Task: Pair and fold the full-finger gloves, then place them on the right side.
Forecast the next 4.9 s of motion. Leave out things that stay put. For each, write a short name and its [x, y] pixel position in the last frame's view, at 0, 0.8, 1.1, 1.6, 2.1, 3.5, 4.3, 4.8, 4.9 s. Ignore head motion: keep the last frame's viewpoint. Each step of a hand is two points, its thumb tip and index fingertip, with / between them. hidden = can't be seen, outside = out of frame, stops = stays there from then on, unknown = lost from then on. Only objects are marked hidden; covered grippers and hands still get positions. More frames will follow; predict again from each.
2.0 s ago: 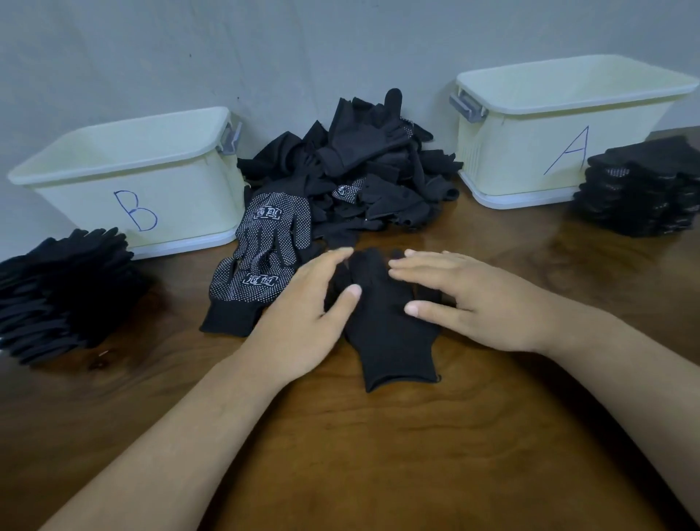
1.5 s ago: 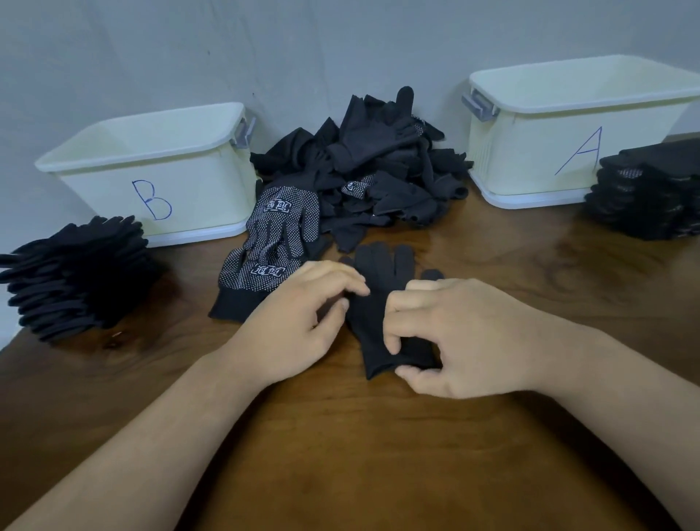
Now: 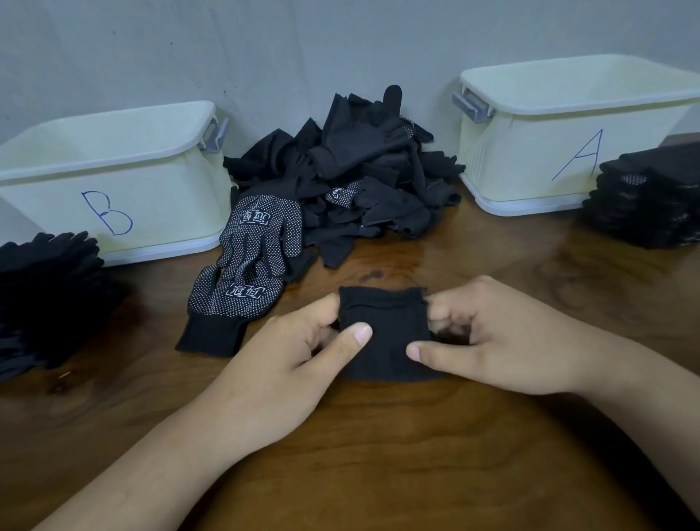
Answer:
pair of black full-finger gloves: [384, 334] [384, 332] [388, 335] [387, 335] [382, 315] [406, 259] [665, 134] [659, 151] [658, 154]
left hand: [374, 327]/[384, 310] [366, 345]/[349, 301] [364, 340]/[383, 317] [381, 371]/[380, 348] [364, 303]/[363, 289] [407, 278]/[405, 229] [664, 138]/[672, 111] [658, 141]/[660, 120] [657, 141]/[657, 120]
right hand: [411, 345]/[441, 354] [400, 319]/[457, 341] [405, 327]/[392, 314] [399, 333]/[372, 317] [396, 311]/[393, 320] [444, 253]/[440, 229] outside outside outside

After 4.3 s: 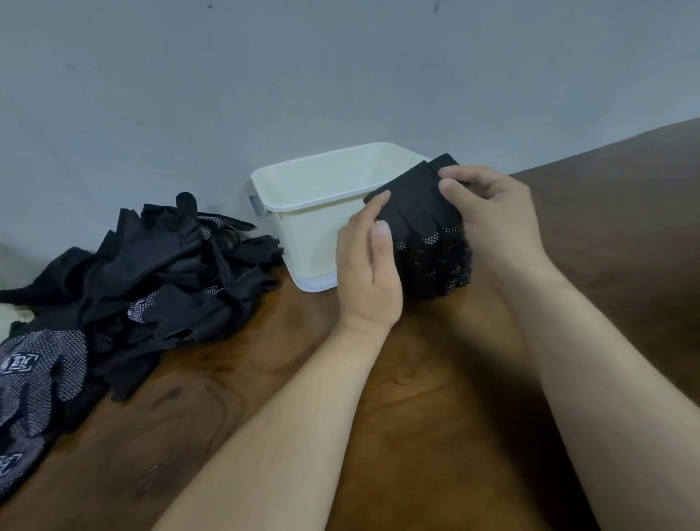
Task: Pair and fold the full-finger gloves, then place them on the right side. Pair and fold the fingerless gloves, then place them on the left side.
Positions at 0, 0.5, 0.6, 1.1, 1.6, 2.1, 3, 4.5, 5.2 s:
pair of black full-finger gloves: [418, 203] [426, 213] [427, 215] [426, 222] [433, 214] stops
black fingerless glove: [195, 314] [195, 314] [195, 314] [195, 314] [195, 314] [195, 314] [164, 312] [95, 478] [132, 483]
left hand: [374, 224]/[382, 198] [382, 221]/[391, 200] [382, 222]/[390, 201] [384, 227]/[392, 219] [333, 284]/[340, 281] [54, 468]/[67, 469] [51, 440]/[41, 439] outside [121, 517]/[139, 421]
right hand: [446, 181]/[441, 172] [447, 193]/[442, 190] [444, 197]/[440, 194] [449, 206]/[437, 211] [366, 251]/[359, 241] [188, 375]/[181, 356] [167, 314]/[160, 312] [136, 411]/[97, 428] [126, 460]/[130, 447]

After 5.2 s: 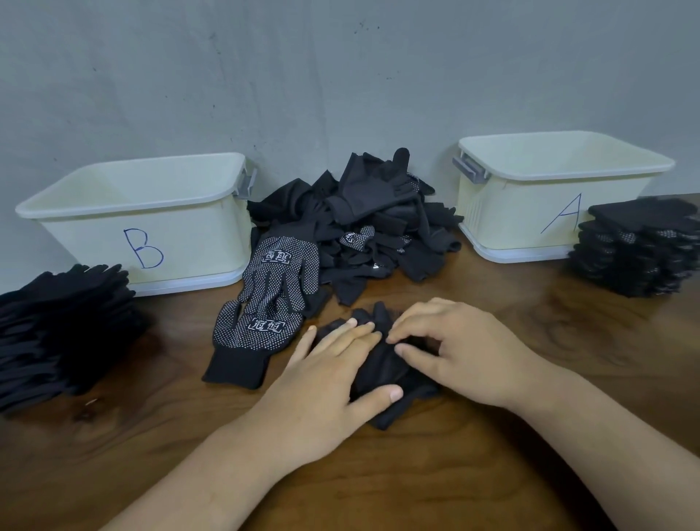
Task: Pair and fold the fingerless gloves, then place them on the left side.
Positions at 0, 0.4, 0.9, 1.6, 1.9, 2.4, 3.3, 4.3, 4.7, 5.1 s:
black fingerless glove: [377, 367] [385, 369] [387, 373] [391, 376] [386, 379] stops
black fingerless glove with 5.11 strap: [371, 194] [371, 194] [371, 194] [371, 194] [371, 194] [366, 201] [352, 262] [361, 252] [367, 267] [372, 286]
left hand: [400, 384]/[385, 322] [389, 407]/[392, 341] [413, 394]/[407, 330] [412, 413]/[400, 322] [334, 308]/[341, 294] [324, 291]/[326, 313] [289, 272]/[299, 267] [299, 276]/[300, 270] [302, 285]/[315, 285] [305, 303]/[323, 304]
right hand: [397, 345]/[384, 339] [424, 310]/[420, 313] [420, 356]/[412, 353] [422, 387]/[422, 353] [412, 297]/[414, 299] [355, 228]/[341, 202] [322, 205]/[329, 213] [365, 217]/[358, 204] [378, 249]/[369, 233] [386, 280]/[376, 260]

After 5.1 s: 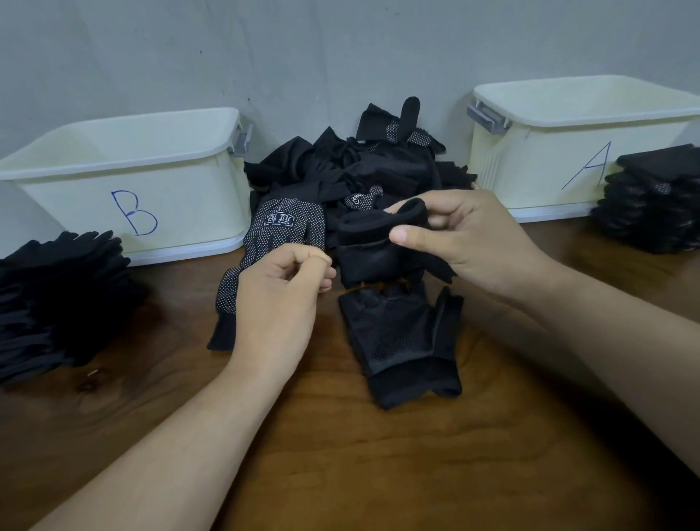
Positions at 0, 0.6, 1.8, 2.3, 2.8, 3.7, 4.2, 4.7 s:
black fingerless glove: [401, 344] [401, 344] [401, 344] [401, 344] [409, 354] [422, 373] [426, 375] [399, 379]
black fingerless glove with 5.11 strap: [385, 245] [401, 326] [405, 293] [414, 293] [415, 300] [415, 320] [417, 320] [402, 322]
left hand: [313, 265]/[333, 265] [351, 292]/[359, 278] [358, 308]/[361, 273] [378, 314]/[368, 258] [390, 298]/[402, 288] [421, 333]/[412, 278] [426, 342]/[432, 296] [367, 304]/[371, 311]
right hand: [401, 237]/[389, 216] [421, 350]/[394, 302] [420, 329]/[397, 301] [444, 303]/[419, 299] [417, 342]/[399, 332] [455, 301]/[465, 308] [468, 288]/[443, 285] [426, 375]/[415, 341]

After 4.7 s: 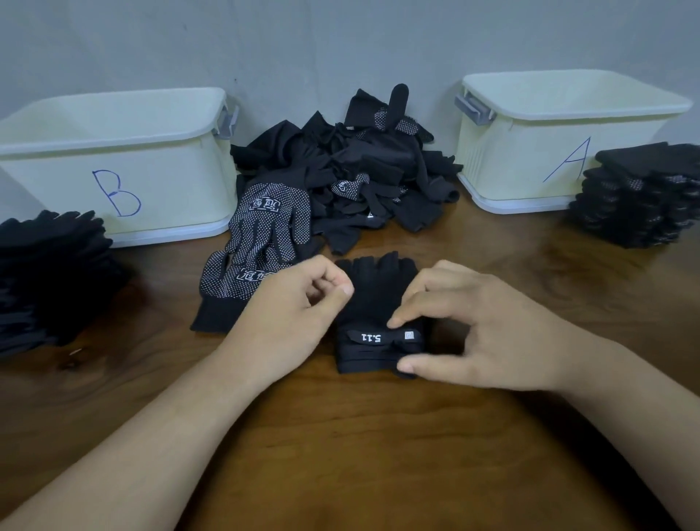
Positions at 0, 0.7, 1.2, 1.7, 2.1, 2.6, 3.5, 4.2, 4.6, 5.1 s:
black fingerless glove: [375, 361] [379, 352] [381, 360] [388, 361] [387, 362] [364, 306] [293, 303] outside [138, 272] [177, 276]
black fingerless glove with 5.11 strap: [378, 307] [379, 302] [381, 306] [384, 309] [379, 316] [361, 273] [290, 269] [22, 260] [150, 252] [191, 260]
left hand: [348, 290]/[351, 296] [366, 363]/[372, 330] [389, 312]/[360, 347] [395, 324]/[398, 292] [407, 345]/[396, 283] [402, 313]/[339, 198] [306, 320]/[281, 228] [120, 308]/[84, 221] [192, 296]/[191, 234] [210, 244]/[210, 223]
right hand: [400, 357]/[392, 326] [391, 343]/[387, 334] [402, 333]/[402, 315] [403, 320]/[404, 301] [396, 289]/[420, 289] [419, 251]/[417, 253] [354, 268]/[358, 222] [231, 215]/[257, 196] [291, 242]/[302, 204] [299, 259]/[278, 246]

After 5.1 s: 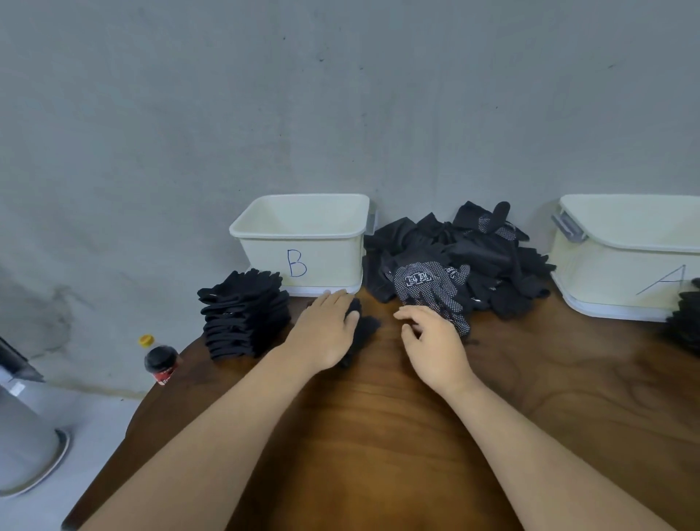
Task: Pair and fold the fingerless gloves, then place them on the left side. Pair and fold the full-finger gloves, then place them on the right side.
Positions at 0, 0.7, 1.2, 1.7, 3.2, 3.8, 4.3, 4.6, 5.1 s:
black fingerless glove: [355, 337] [335, 328] [331, 349] stops
black fingerless glove with 5.11 strap: [355, 325] [331, 317] [331, 334] stops
white-dotted full-finger glove: [425, 284] [425, 284] [425, 284] [446, 290] [489, 361] [448, 432] [447, 447] [457, 435] [465, 434]
white-dotted full-finger glove: [452, 322] [452, 322] [452, 322] [452, 322] [467, 338] [452, 336] [465, 337] [532, 340] [525, 340]
left hand: [354, 310]/[351, 293] [351, 330]/[342, 299] [384, 307]/[368, 300] [432, 275]/[414, 256] [408, 295]/[394, 289] [396, 412]/[402, 404] [454, 429]/[451, 377] [474, 421]/[455, 368] [476, 407]/[454, 354]
right hand: [409, 328]/[396, 316] [417, 329]/[402, 319] [461, 376]/[447, 356] [469, 371]/[455, 358] [478, 379]/[471, 374] [496, 367]/[483, 362] [502, 359]/[506, 352] [571, 371]/[587, 363] [535, 364]/[536, 336]

